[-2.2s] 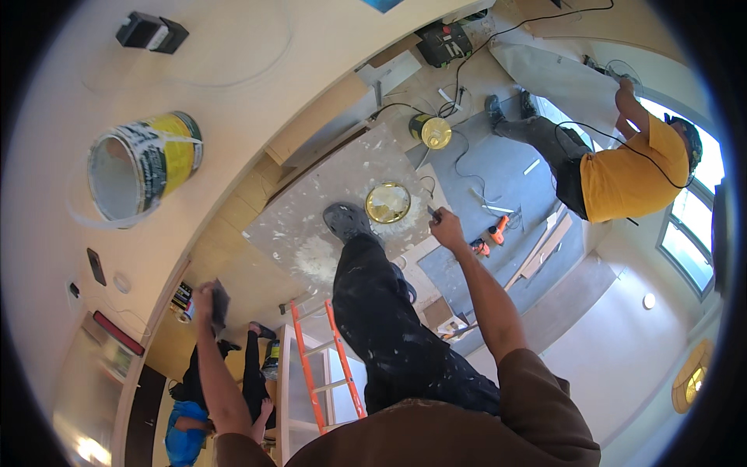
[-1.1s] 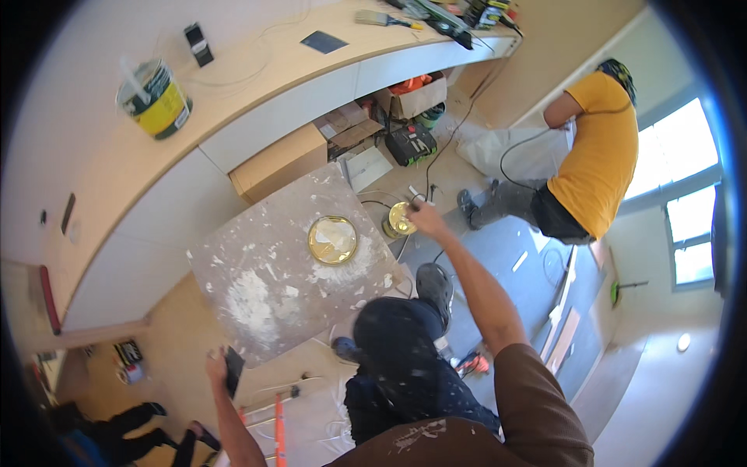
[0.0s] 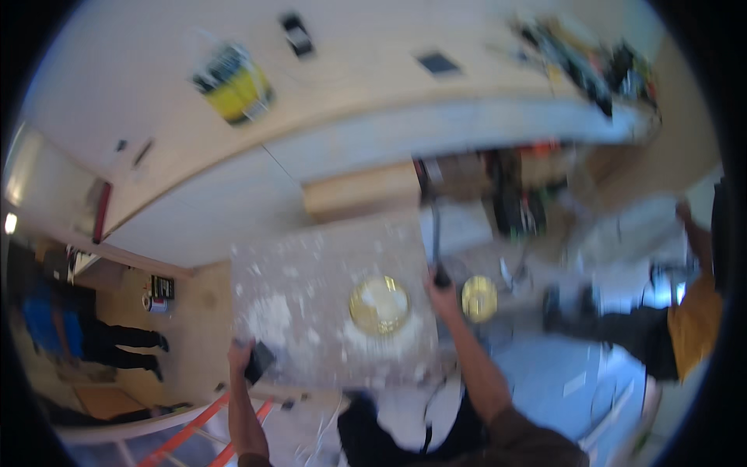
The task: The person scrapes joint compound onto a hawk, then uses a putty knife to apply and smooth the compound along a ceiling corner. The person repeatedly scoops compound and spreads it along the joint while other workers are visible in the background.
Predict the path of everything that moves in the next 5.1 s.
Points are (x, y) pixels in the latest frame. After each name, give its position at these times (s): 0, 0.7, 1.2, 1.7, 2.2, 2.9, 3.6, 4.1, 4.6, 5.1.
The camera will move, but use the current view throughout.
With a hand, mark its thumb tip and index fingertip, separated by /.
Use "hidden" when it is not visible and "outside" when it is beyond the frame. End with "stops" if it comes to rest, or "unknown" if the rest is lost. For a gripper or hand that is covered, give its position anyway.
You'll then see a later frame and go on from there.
wide dark metal scraper plate (hawk): (258, 362) (227, 373) (243, 378) (254, 381) (177, 229) (142, 109) (91, 149) (79, 124) (88, 134) (93, 160)
small blue-steel putty knife with black grip: (441, 277) (442, 275) (441, 272) (444, 244) (385, 40) (344, 53) (133, 95) (128, 99) (95, 141) (69, 186)
round gold can lid: (379, 305) (379, 305) (379, 305) (396, 281) (302, 78) (265, 55) stops
flat wooden stir stick: hidden hidden hidden hidden hidden (175, 81) (175, 81) (175, 81) (175, 81) (181, 101)
paint-splattered grey work platform: (333, 301) (374, 286) (340, 288) (315, 301) (269, 249) stops
left hand: (255, 340)/(239, 339) (238, 345)/(227, 343) (246, 350)/(233, 343) (251, 354)/(247, 350) (162, 185)/(175, 214) (141, 81)/(142, 92) (113, 117)/(129, 121) (76, 137)/(82, 133) (79, 147)/(83, 146) (81, 175)/(75, 178)
right hand: (426, 279)/(428, 276) (434, 268)/(434, 267) (428, 274)/(442, 258) (439, 256)/(446, 241) (357, 62)/(372, 53) (330, 63)/(340, 63) (130, 88)/(140, 86) (120, 93)/(135, 94) (131, 70)/(135, 72) (187, 90)/(194, 90)

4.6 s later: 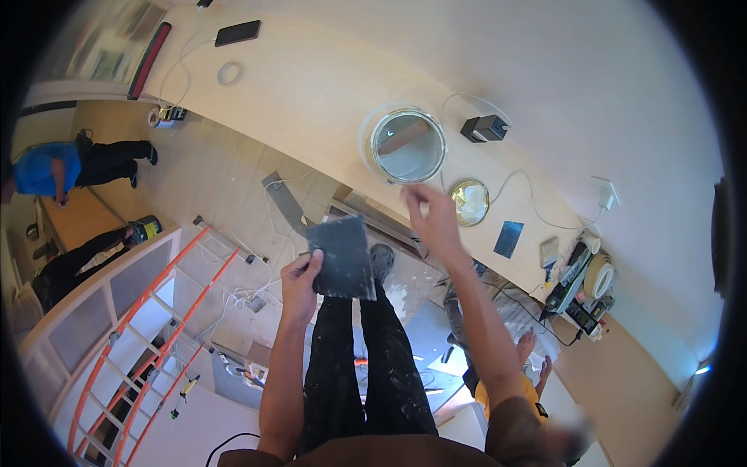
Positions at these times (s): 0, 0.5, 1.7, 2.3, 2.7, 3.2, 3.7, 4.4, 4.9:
wide dark metal scraper plate (hawk): (342, 257) (322, 248) (398, 227) (405, 225) (401, 220) (345, 199) (373, 140) (411, 157) (406, 171)
small blue-steel putty knife with black grip: (341, 254) (294, 272) (374, 208) (381, 206) (375, 200) (307, 205) (340, 131) hidden hidden
flat wooden stir stick: (404, 138) (392, 148) (402, 142) (400, 153) (399, 151) (440, 144) (475, 136) (491, 185) (509, 204)
left hand: (320, 253)/(330, 259) (302, 255)/(305, 269) (384, 224)/(377, 223) (391, 217)/(384, 217) (388, 213)/(380, 215) (325, 194)/(324, 203) (364, 135)/(360, 137) (378, 131)/(391, 136) (373, 154)/(387, 156)
right hand: (406, 200)/(404, 192) (405, 147)/(408, 145) (417, 155)/(417, 150) (414, 157)/(418, 152) (413, 149)/(424, 155) (471, 140)/(466, 142) (523, 141)/(516, 136) (547, 239)/(536, 221) (584, 265)/(567, 252)

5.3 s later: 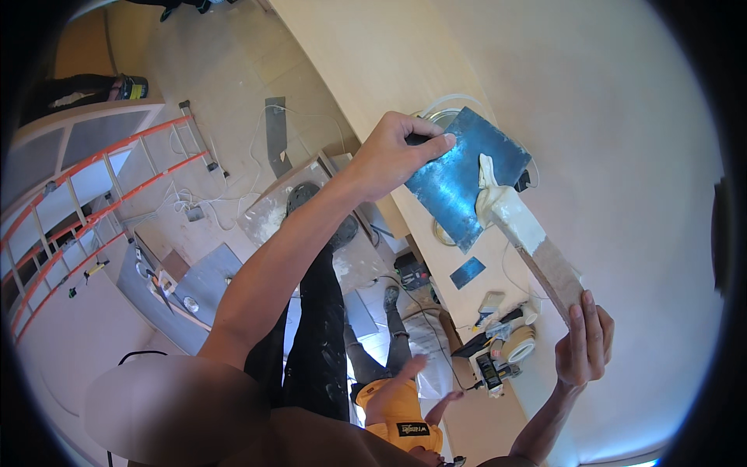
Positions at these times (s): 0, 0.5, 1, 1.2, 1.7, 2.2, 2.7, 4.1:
wide dark metal scraper plate (hawk): (467, 175) (452, 179) (439, 180) (438, 189) (396, 158) (353, 162) (365, 308) hidden
small blue-steel putty knife with black grip: hidden hidden (395, 150) (402, 147) (394, 170) (385, 198) (373, 232) hidden
flat wooden stir stick: (537, 248) (560, 222) (541, 229) (551, 232) (516, 178) (451, 156) hidden hidden
left hand: (454, 140)/(452, 145) (447, 140)/(444, 148) (429, 152)/(424, 155) (432, 165)/(427, 164) (379, 140)/(376, 146) (329, 143)/(331, 153) (362, 269)/(355, 266) unknown
right hand: (584, 321)/(579, 302) (602, 306)/(596, 285) (585, 301)/(582, 284) (596, 307)/(591, 285) (549, 213)/(550, 191) (457, 169)/(455, 157) (410, 218)/(380, 215) unknown

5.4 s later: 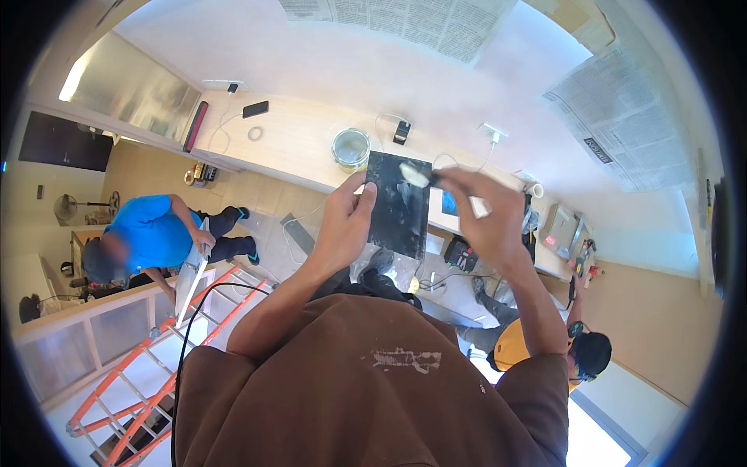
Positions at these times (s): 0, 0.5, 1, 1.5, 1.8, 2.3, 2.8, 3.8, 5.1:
wide dark metal scraper plate (hawk): (397, 204) (398, 189) (393, 182) (391, 180) (384, 164) (394, 178) outside outside outside
small blue-steel putty knife with black grip: (425, 176) (411, 194) (410, 163) (406, 155) (399, 190) (441, 200) hidden hidden hidden
left hand: (373, 187)/(379, 176) (372, 178)/(380, 165) (368, 167)/(377, 154) (362, 156)/(372, 150) (355, 145)/(362, 136) (367, 152)/(369, 146) outside outside outside
right hand: (446, 195)/(444, 178) (439, 233)/(420, 208) (445, 169)/(428, 153) (436, 192)/(419, 166) (428, 223)/(412, 199) (457, 190)/(451, 182) unknown

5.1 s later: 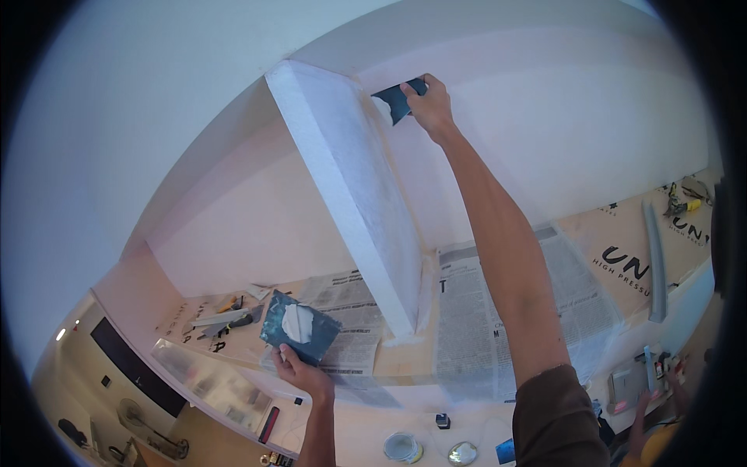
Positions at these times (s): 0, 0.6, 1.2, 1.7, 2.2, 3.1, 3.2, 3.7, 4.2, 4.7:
small blue-steel putty knife with black grip: (398, 99) (374, 85) (366, 86) (358, 84) (336, 79) (364, 94) (360, 94) (379, 89) (380, 110) (370, 112)
right hand: (404, 84)/(406, 84) (378, 75)/(381, 75) (364, 82)/(369, 94) (355, 79)/(362, 93) (336, 76)/(346, 87) (364, 95)/(370, 102) (360, 94)/(366, 101) (381, 84)/(381, 96) (380, 108)/(380, 115) (369, 112)/(373, 122)

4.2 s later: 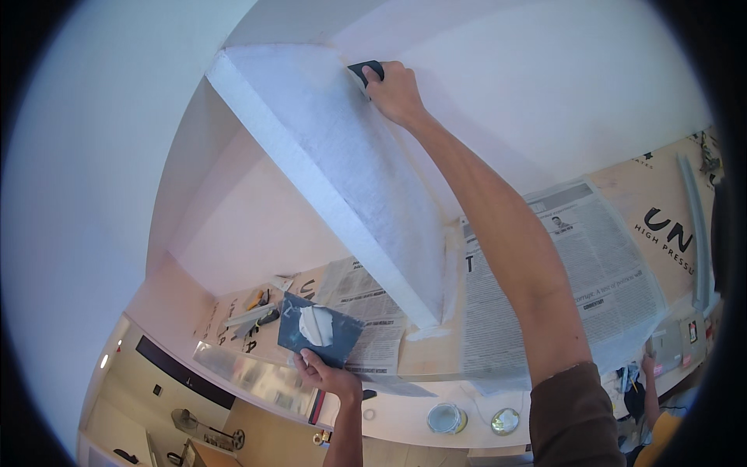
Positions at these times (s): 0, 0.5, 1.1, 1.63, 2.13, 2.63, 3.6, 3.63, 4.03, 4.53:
wide dark metal scraper plate (hawk): (319, 328) (321, 330) (322, 326) (320, 332) (319, 330) (319, 332) (363, 384) (369, 393) outside outside
small blue-steel putty knife with black grip: (365, 74) (353, 79) (379, 78) (357, 87) (377, 78) (365, 91) (427, 392) (408, 419) outside outside
left hand: (301, 353)/(303, 343) (304, 354)/(308, 344) (305, 349)/(310, 339) (302, 355)/(304, 345) (300, 355)/(305, 344) (303, 355)/(309, 347) (325, 390)/(337, 373) (328, 397)/(341, 379) (358, 448)/(380, 442) (372, 452)/(392, 445)
right hand: (364, 72)/(368, 79) (351, 79)/(360, 88) (381, 70)/(384, 79) (356, 86)/(357, 90) (377, 73)/(378, 82) (366, 89)/(366, 93) (430, 396)/(418, 368) (420, 425)/(403, 403) outside outside

